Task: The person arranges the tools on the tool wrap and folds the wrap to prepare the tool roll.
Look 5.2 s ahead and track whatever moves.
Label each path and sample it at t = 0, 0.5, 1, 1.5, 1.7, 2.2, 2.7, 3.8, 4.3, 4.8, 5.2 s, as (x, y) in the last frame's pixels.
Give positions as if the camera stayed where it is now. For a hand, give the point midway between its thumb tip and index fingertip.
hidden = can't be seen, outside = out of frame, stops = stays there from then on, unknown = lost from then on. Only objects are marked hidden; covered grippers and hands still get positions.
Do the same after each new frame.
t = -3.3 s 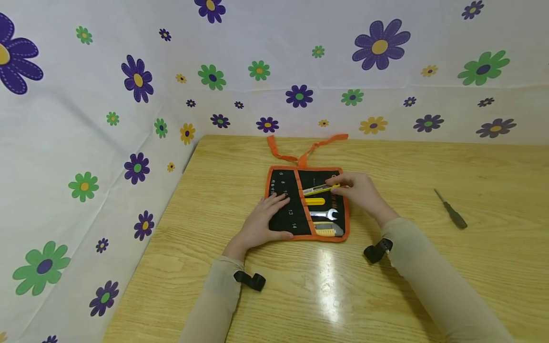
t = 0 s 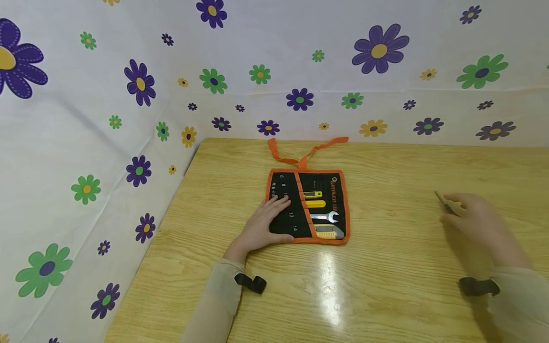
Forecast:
black-handled screwdriver: (449, 209) (451, 211) (436, 202) (401, 192) (385, 188) (346, 183) (322, 183) (319, 183) (318, 183) (310, 185) (315, 185)
right hand: (436, 204) (444, 211) (432, 204) (400, 193) (384, 191) (348, 185) (328, 185) (324, 182) (323, 182) (312, 184) (321, 183)

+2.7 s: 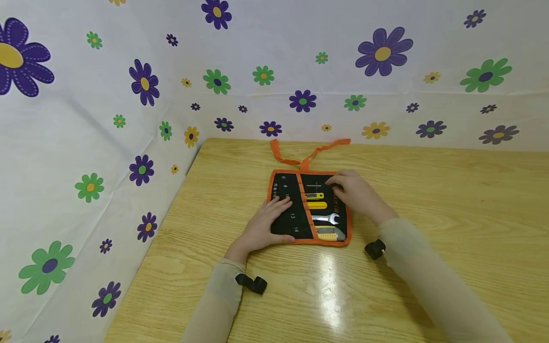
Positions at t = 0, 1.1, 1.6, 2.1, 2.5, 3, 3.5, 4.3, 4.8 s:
black-handled screwdriver: (324, 185) (321, 184) (320, 184) (312, 187) (317, 187) (318, 187) (312, 187) stops
right hand: (330, 186) (326, 184) (325, 183) (314, 185) (323, 184) (326, 186) (319, 187) (322, 220) (324, 239)

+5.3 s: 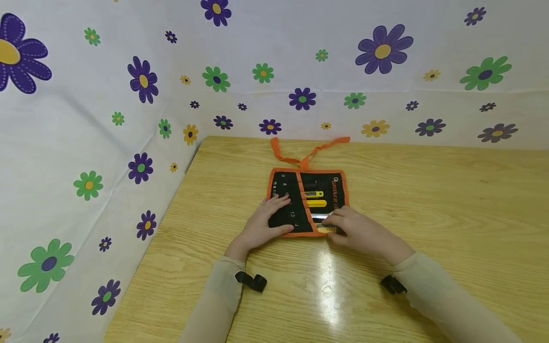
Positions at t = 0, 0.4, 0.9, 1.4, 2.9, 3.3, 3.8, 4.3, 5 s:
left hand: (293, 211) (285, 203) (282, 206) (283, 206) (282, 203) (282, 205) (279, 201) (281, 200) (284, 206)
right hand: (325, 229) (327, 217) (326, 208) (325, 208) (330, 200) (324, 206) (325, 210) (326, 204) (324, 210)

